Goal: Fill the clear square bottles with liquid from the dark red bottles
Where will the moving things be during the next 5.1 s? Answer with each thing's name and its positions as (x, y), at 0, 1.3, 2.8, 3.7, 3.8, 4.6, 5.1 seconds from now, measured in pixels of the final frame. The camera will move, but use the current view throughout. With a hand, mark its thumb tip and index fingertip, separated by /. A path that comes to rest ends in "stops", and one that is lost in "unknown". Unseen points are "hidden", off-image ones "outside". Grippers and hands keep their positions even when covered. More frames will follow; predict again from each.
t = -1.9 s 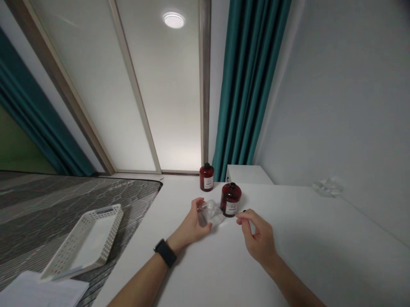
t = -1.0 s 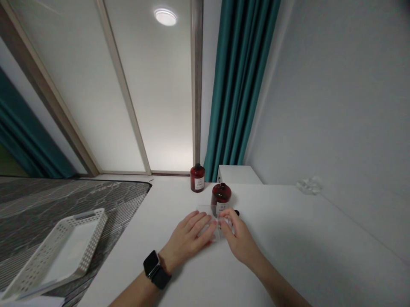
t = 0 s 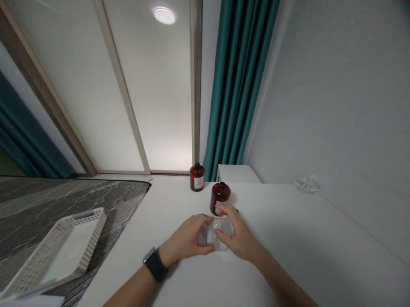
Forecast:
clear stopper with white stem: (217, 224) (218, 223) (217, 223) (231, 212) (232, 211) (230, 212) (229, 213)
right hand: (219, 229)/(214, 209) (216, 230)/(215, 205) (215, 230)/(212, 208) (230, 209)/(228, 201) stops

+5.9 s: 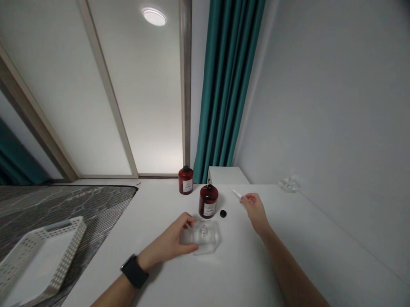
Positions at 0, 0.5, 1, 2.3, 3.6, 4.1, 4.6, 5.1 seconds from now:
clear square bottle: (201, 236) (201, 236) (202, 236) (192, 229) (186, 227) stops
dark red bottle with white label: (208, 201) (208, 201) (208, 201) (207, 202) (211, 222) stops
clear stopper with white stem: (241, 197) (234, 204) stops
left hand: (196, 245)/(196, 226) (195, 245)/(196, 227) (196, 245)/(196, 227) (184, 238)/(185, 222) (178, 235)/(180, 220) (184, 241)/(183, 221) (187, 238)/(184, 221) (186, 237)/(186, 217)
right hand: (241, 195)/(246, 196) (236, 201)/(237, 204) (238, 198)/(238, 200) (206, 196)/(215, 183) (204, 227)/(212, 201) (204, 226)/(214, 204) (202, 230)/(211, 203) (203, 235)/(210, 206)

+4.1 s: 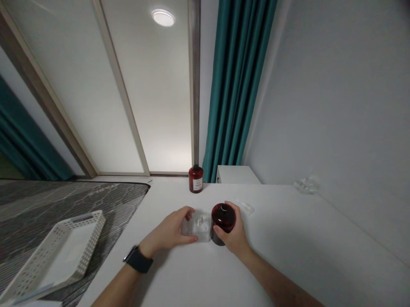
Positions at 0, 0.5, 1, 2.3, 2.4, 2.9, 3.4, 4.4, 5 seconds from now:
clear square bottle: (198, 226) (198, 226) (197, 226) (197, 225) (198, 226) (196, 228) (193, 224) (192, 231) (192, 232)
dark red bottle with white label: (223, 223) (222, 223) (222, 224) (221, 223) (222, 222) (221, 222) (225, 224) (219, 228) (217, 231)
left hand: (196, 239)/(195, 219) (198, 236)/(195, 219) (198, 236)/(197, 216) (199, 240)/(199, 216) (198, 239)/(199, 215) (194, 243)/(197, 212) (194, 233)/(193, 208) (196, 245)/(195, 213) (195, 246)/(193, 218)
right hand: (216, 225)/(225, 203) (213, 230)/(223, 203) (215, 234)/(221, 205) (217, 237)/(216, 205) (218, 235)/(217, 204) (217, 239)/(217, 204) (221, 239)/(221, 205) (218, 243)/(212, 209) (219, 243)/(208, 208)

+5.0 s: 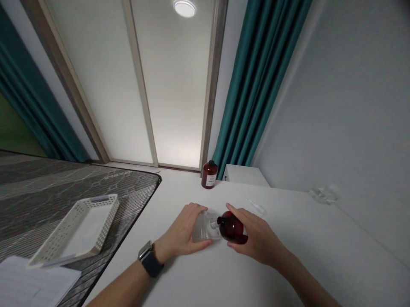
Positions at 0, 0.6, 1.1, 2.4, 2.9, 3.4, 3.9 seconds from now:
clear square bottle: (208, 226) (212, 231) (214, 232) (216, 235) stops
left hand: (211, 239)/(210, 212) (215, 247)/(213, 217) (215, 248)/(214, 219) (216, 252)/(213, 225) stops
right hand: (234, 240)/(225, 205) (241, 245)/(226, 208) (242, 245)/(226, 207) (246, 243)/(226, 208) stops

